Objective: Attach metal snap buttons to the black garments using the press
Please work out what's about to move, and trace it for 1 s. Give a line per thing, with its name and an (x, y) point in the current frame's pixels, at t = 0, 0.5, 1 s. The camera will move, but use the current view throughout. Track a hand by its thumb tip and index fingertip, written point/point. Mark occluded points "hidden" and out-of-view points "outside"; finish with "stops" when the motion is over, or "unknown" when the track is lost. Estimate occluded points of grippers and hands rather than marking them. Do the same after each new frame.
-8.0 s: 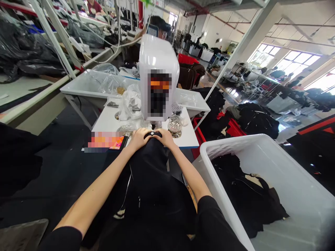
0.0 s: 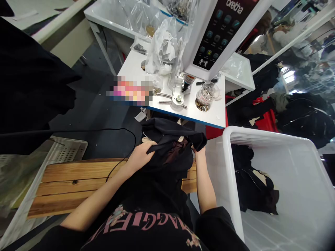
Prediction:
black garment: (167, 153) (162, 157) (167, 157)
left hand: (156, 152)/(159, 146) (153, 132)/(154, 131) (197, 210)/(193, 201)

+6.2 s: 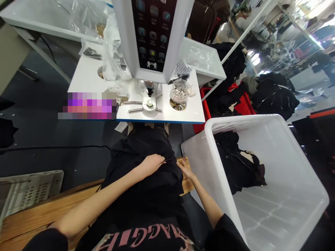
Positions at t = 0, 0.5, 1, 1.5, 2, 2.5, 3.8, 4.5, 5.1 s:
black garment: (149, 171) (142, 178) (136, 182) (134, 181) (145, 177) (146, 171) (147, 169) (147, 167) (147, 166)
small white marking chalk: hidden hidden hidden hidden hidden hidden hidden (199, 116) (163, 132)
left hand: (164, 161)/(162, 164) (140, 139)/(142, 142) (136, 179)/(148, 149) (145, 177)/(154, 159) (154, 152)/(154, 151) (149, 143)/(150, 140) (149, 140)/(148, 137) (140, 140)/(139, 137) (137, 140)/(137, 138)
right hand: (176, 163)/(178, 169) (171, 202)/(173, 204) (151, 168)/(144, 174) (158, 180)/(154, 187) (164, 155)/(167, 152) (161, 151)/(161, 141) (160, 146)/(157, 142) (195, 115)/(197, 111) (166, 132)/(163, 131)

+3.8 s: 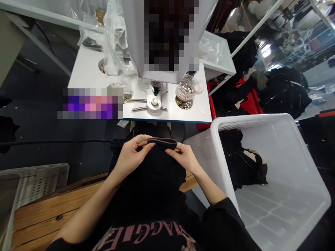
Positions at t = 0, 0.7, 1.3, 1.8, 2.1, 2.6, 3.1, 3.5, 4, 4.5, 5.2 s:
black garment: (153, 174) (155, 172) (153, 169) (149, 168) (148, 169) (149, 168) (151, 169) (149, 171) stops
small white marking chalk: hidden (206, 116) (170, 135) (160, 138) (159, 138) (160, 142) (201, 110) hidden hidden hidden hidden
small metal snap piece: hidden hidden hidden hidden hidden hidden hidden (165, 108) (166, 108) (155, 95) (155, 93)
left hand: (155, 144)/(154, 140) (146, 143)/(144, 138) (142, 142)/(142, 139) (141, 143)/(141, 139) (141, 144)/(140, 140) (141, 143)/(141, 139) (155, 152)/(155, 153) (154, 151)/(154, 152) stops
right hand: (167, 150)/(163, 144) (202, 115)/(205, 110) (174, 136)/(170, 133) (166, 141)/(159, 139) (166, 140)/(160, 139) (165, 144)/(159, 143) (199, 111)/(199, 108) (167, 111)/(164, 108) (169, 109)/(166, 107) (152, 94)/(156, 94) (157, 94)/(161, 91)

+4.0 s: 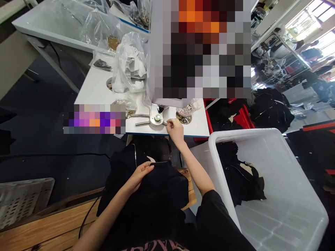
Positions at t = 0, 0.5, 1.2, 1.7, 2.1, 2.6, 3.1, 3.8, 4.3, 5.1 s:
black garment: (151, 190) (150, 189) (151, 189) (147, 190) (147, 192) (145, 197) (146, 190) (151, 196) stops
small metal snap piece: (167, 123) (160, 114) (160, 112) hidden hidden hidden hidden hidden hidden hidden
metal snap button cap: hidden hidden hidden hidden hidden hidden hidden (169, 138) (160, 158) (157, 155)
left hand: (155, 166)/(153, 167) (154, 166)/(153, 166) (154, 167)/(154, 167) (152, 167)/(152, 167) (151, 168)/(151, 168) (146, 169)/(152, 176) (152, 200)/(160, 200) (157, 164)/(158, 153) (159, 160)/(161, 153) (153, 158)/(160, 151)
right hand: (171, 125)/(167, 122) (158, 113)/(161, 113) (161, 112)/(165, 110) (186, 103)/(183, 101) (187, 109)/(185, 105) (189, 110)/(185, 108) (188, 108)/(185, 108) (172, 138)/(173, 132) (163, 156)/(163, 151) (159, 156)/(162, 153)

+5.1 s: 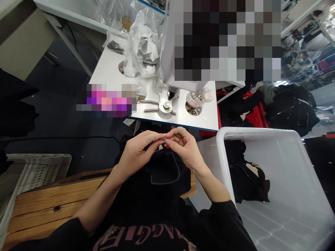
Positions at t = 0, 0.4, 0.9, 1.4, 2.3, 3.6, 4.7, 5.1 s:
black garment: (156, 178) (156, 178) (156, 178) (156, 178) (158, 167) (158, 168) (157, 185) (159, 176)
metal snap button cap: (164, 139) (164, 140) (162, 142) (166, 132) (168, 105) stops
left hand: (160, 142)/(168, 135) (163, 145)/(165, 135) (161, 144)/(165, 137) (162, 138)/(164, 129) (158, 143)/(161, 143) (159, 142)/(161, 143) (149, 160)/(146, 157) (155, 131)/(153, 127)
right hand: (167, 140)/(170, 138) (167, 139)/(170, 136) (167, 144)/(164, 143) (170, 132)/(168, 132) (168, 104)/(168, 106) (169, 103)/(168, 105) (180, 157)/(173, 157) (189, 140)/(183, 137)

